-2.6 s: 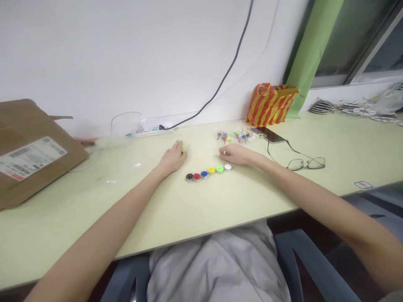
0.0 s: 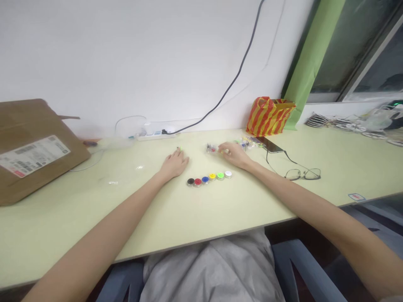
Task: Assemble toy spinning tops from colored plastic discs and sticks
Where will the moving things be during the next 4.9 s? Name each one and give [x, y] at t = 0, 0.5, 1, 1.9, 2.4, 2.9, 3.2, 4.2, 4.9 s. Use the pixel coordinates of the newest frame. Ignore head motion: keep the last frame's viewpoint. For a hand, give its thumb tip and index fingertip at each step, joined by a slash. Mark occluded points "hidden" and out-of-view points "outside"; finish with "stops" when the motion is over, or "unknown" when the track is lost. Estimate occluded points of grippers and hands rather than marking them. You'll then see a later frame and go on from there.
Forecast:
green plastic disc: hidden [225, 139] [223, 150] hidden hidden [229, 155] [226, 155] [206, 165] [201, 172]
green plastic stick: hidden hidden hidden hidden hidden [230, 153] [227, 154] [207, 162] [210, 171]
left hand: [188, 158]/[184, 153] [188, 159]/[185, 153] [189, 153]/[188, 146] [125, 170]/[127, 155] [186, 164]/[207, 152] [181, 166]/[196, 149] [186, 168]/[198, 149] [204, 176]/[205, 163] [204, 176]/[206, 172]
right hand: [226, 154]/[219, 154] [232, 129]/[230, 119] [216, 90]/[211, 68] [216, 150]/[213, 137] [223, 157]/[216, 149] [235, 153]/[227, 153] [232, 155]/[225, 153] [213, 169]/[207, 166] [206, 174]/[207, 177]

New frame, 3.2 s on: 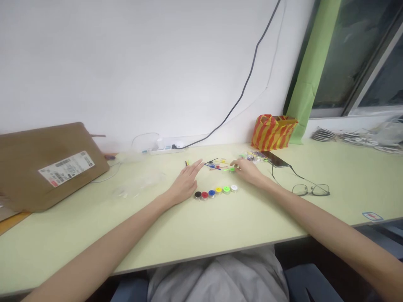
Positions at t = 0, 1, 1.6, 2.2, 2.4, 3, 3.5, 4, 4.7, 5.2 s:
green plastic disc: [232, 169] [213, 179] [209, 185] [209, 184] [196, 174] [181, 167] [191, 171] [203, 175] [232, 179] [234, 182]
green plastic stick: [233, 168] [214, 176] [217, 185] [211, 182] [217, 176] [190, 165] stops
left hand: [194, 181]/[205, 164] [211, 189]/[212, 177] [211, 189]/[213, 185] [210, 189]/[208, 187] [198, 177]/[198, 176] [184, 168]/[183, 169] [186, 169]/[185, 170] [206, 179]/[200, 173] [209, 186]/[213, 176] [207, 204]/[206, 196]
right hand: [238, 169]/[231, 167] [219, 182]/[214, 180] [213, 187]/[214, 190] [215, 187]/[218, 189] [217, 180]/[218, 182] [194, 163]/[194, 165] [194, 163]/[193, 165] [206, 176]/[205, 176] [238, 177]/[235, 179] [238, 180]/[237, 181]

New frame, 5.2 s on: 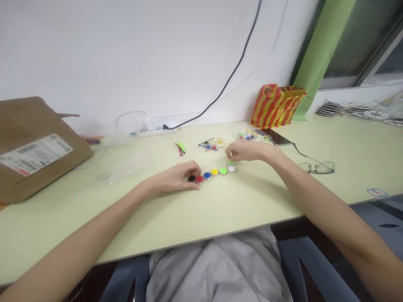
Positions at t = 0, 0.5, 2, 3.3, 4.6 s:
red plastic disc: [213, 148] [213, 148] [213, 148] [214, 151] [191, 154]
red plastic stick: [217, 148] [217, 148] [217, 148] [216, 150] [192, 152]
left hand: [201, 188]/[200, 180] [201, 183]/[200, 179] [197, 166]/[203, 161] [196, 163]/[202, 157] [196, 158]/[194, 159]
right hand: [235, 160]/[234, 162] [236, 161]/[233, 162] [225, 147]/[218, 144] [214, 151]/[213, 153] [197, 157]/[193, 151]

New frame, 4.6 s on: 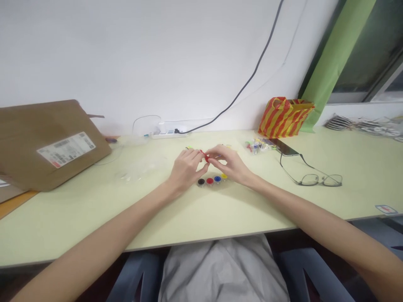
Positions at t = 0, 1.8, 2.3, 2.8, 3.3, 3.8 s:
red plastic disc: [207, 158] [182, 156] [188, 158] [198, 155] [209, 162] [228, 163]
red plastic stick: [207, 156] [198, 145] [194, 151] hidden hidden hidden
left hand: [208, 162]/[206, 162] [186, 158]/[183, 159] [190, 160]/[189, 159] [203, 160]/[198, 159] [215, 167]/[208, 167] [207, 161]/[206, 163]
right hand: [211, 161]/[207, 155] [200, 149]/[200, 149] [196, 152]/[196, 154] [201, 154]/[199, 156] [213, 160]/[212, 163] [230, 162]/[229, 165]

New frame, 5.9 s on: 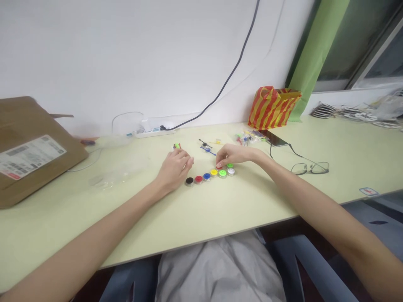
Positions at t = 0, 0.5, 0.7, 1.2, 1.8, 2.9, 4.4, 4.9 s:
black plastic disc: [205, 144] [205, 144] [205, 144] [205, 144] [205, 144] [198, 126] [196, 167] [177, 154]
black plastic stick: [205, 143] [205, 143] [205, 143] [205, 143] [205, 143] [197, 124] [202, 164] [184, 144]
left hand: [192, 159]/[193, 167] [194, 160]/[194, 168] [195, 161]/[194, 169] [199, 166]/[203, 168] [207, 171]/[217, 169] [193, 160]/[192, 146] [201, 171]/[199, 172] [178, 157]/[182, 153]
right hand: [218, 169]/[219, 168] [220, 169]/[218, 167] [223, 176]/[215, 165] [224, 176]/[215, 166] [223, 174]/[214, 165] [197, 129]/[196, 129] [196, 165]/[205, 164] [187, 148]/[188, 151]

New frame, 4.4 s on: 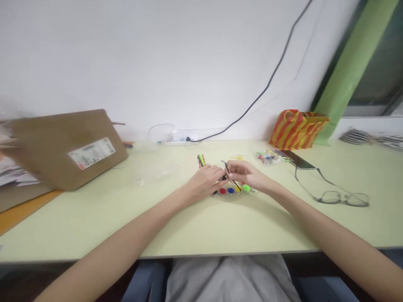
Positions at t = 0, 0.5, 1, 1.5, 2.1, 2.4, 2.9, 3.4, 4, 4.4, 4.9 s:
black plastic disc: [225, 177] [204, 163] [208, 163] [222, 170] [225, 171] [233, 163] [234, 176] [239, 178] stops
black plastic stick: [231, 175] [208, 155] hidden hidden [207, 159] stops
left hand: [227, 181]/[224, 183] [204, 166]/[208, 163] [211, 166]/[209, 164] [227, 171]/[223, 170] [228, 177]/[227, 167] [221, 172]/[226, 162] [223, 174]/[228, 165] [220, 171]/[225, 162] [249, 197]/[265, 192] [249, 202]/[270, 195] [248, 209]/[268, 194]
right hand: [225, 175]/[233, 176] [210, 158]/[211, 161] [222, 161]/[217, 163] [228, 168]/[226, 171] [226, 174]/[226, 174] [234, 164]/[233, 166] [234, 177]/[234, 177] [230, 168]/[223, 162] [225, 167]/[218, 157] [236, 160]/[229, 149] [231, 163]/[223, 152]

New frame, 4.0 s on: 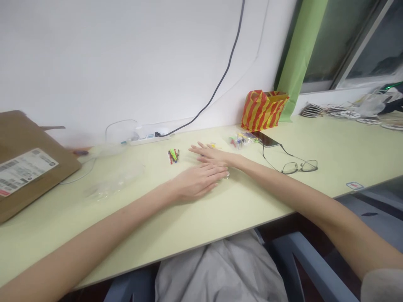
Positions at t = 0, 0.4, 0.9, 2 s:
left hand: [218, 186]/[234, 178] [220, 191]/[238, 180] [219, 198]/[236, 180] [195, 208]/[218, 186]
right hand: [196, 160]/[188, 150] [205, 150]/[198, 140] [201, 155]/[192, 144] [202, 174]/[193, 159]

